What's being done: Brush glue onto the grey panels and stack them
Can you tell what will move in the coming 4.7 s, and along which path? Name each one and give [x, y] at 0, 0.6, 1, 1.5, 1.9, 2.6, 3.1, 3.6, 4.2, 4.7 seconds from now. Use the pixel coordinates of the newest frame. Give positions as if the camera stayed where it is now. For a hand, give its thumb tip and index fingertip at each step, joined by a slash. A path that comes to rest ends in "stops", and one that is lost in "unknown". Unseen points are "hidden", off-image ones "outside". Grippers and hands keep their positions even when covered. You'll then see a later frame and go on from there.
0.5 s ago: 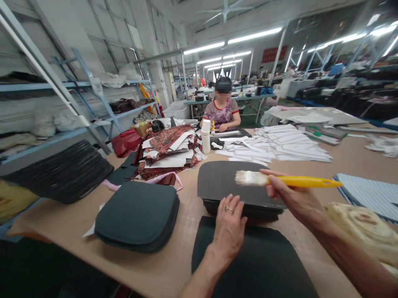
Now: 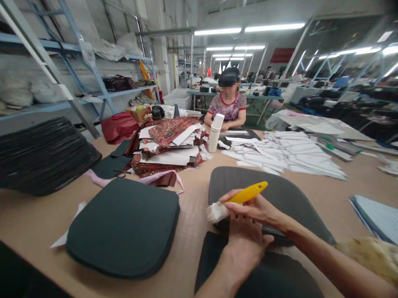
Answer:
yellow-handled glue brush: [238, 199] [226, 176] [237, 154] [246, 153] [284, 159] [330, 171] [348, 203] outside [251, 226] [291, 237]
left hand: [273, 239]/[261, 212] [278, 242]/[261, 209] [276, 237]/[260, 209] [275, 240]/[260, 209] [260, 230]/[259, 207] [250, 219]/[259, 205] [250, 217]/[260, 205] [258, 218]/[260, 204] [213, 198]/[221, 187] [213, 197]/[223, 188]
right hand: [227, 205]/[221, 202] [218, 176]/[218, 179] [228, 153]/[230, 157] [239, 155]/[237, 155] [277, 160]/[273, 160] [318, 169]/[311, 169] [333, 196]/[326, 198] outside/[388, 271] [239, 223]/[236, 218] [273, 228]/[267, 226]

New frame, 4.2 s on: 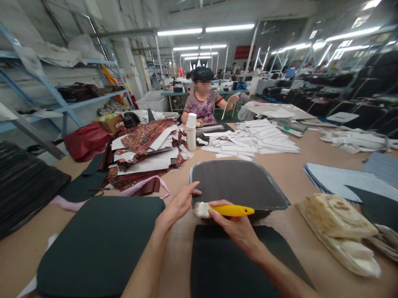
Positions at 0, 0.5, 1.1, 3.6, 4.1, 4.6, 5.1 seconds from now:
yellow-handled glue brush: [224, 211] [256, 211] [351, 191] hidden hidden [318, 225] [311, 197]
grey panel: [235, 184] [235, 184] [235, 184] [235, 184] [236, 182] [243, 173] [260, 174]
left hand: [192, 195]/[199, 183] [192, 194]/[201, 183] [229, 213]/[235, 195] unknown
right hand: [213, 211]/[212, 208] [242, 208]/[239, 207] [329, 183]/[320, 180] unknown

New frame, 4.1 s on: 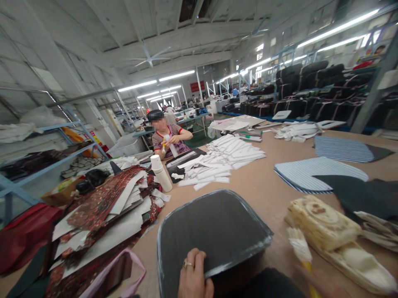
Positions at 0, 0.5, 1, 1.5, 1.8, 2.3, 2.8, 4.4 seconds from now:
yellow-handled glue brush: hidden [313, 260] [287, 226] [261, 197] [251, 189] [306, 103] outside hidden
grey panel: [211, 233] [207, 224] [219, 220] [213, 212] [208, 212] [226, 127] [300, 113] outside
grey panel: hidden hidden hidden [242, 275] [239, 272] [214, 260] [213, 239] [221, 261]
left hand: [197, 283]/[206, 258] [186, 261]/[195, 254] [187, 248]/[191, 246] [184, 254]/[188, 252] [177, 253]/[179, 249] outside/[225, 283] [228, 263]/[235, 257] outside

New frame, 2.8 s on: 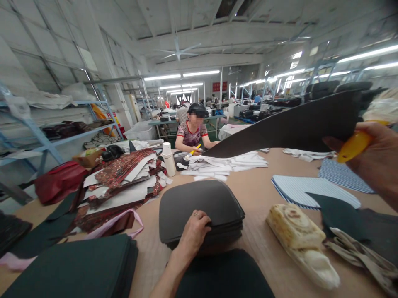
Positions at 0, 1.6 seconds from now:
grey panel: [292, 128] [188, 276]
left hand: [206, 227]/[212, 224] [132, 274]/[132, 266]

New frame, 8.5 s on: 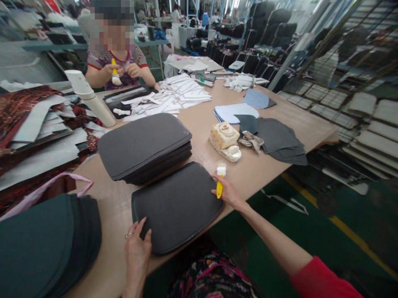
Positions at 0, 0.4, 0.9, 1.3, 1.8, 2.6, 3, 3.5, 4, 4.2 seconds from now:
yellow-handled glue brush: [220, 181] [221, 181] [214, 185] [205, 191] [204, 193] [219, 183] stops
grey panel: [176, 206] [176, 207] [175, 206] [175, 209] [175, 209] [178, 208] [177, 205] [183, 194] [182, 190] [182, 189]
left hand: [147, 228]/[145, 219] [147, 228]/[145, 219] [147, 229]/[145, 220] [145, 231]/[144, 220] [144, 231]/[143, 222] [175, 186]/[177, 181] [188, 171]/[188, 169] [189, 167]/[188, 170] stops
right hand: [213, 190]/[212, 178] [213, 191]/[213, 178] [206, 190]/[202, 182] [199, 196]/[194, 190] [199, 196]/[195, 191] [211, 186]/[210, 180] stops

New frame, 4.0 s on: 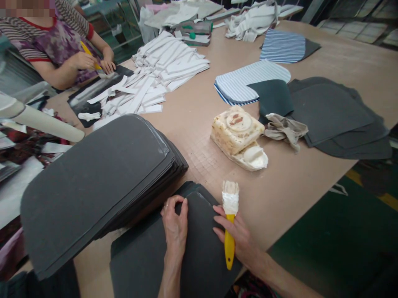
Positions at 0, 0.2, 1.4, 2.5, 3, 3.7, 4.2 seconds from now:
grey panel: [174, 255] [174, 255] [175, 247] [176, 239] [176, 237] [177, 248] [176, 246]
left hand: [184, 200]/[184, 203] [184, 200]/[184, 203] [186, 198]/[185, 197] [186, 204]/[184, 203] [185, 204]/[183, 203] [186, 211]/[189, 215] [187, 204]/[188, 200]
right hand: [219, 229]/[214, 220] [219, 229]/[214, 221] [225, 229]/[210, 219] [225, 238]/[209, 225] [225, 234]/[210, 223] [225, 242]/[211, 231] [224, 237]/[210, 225]

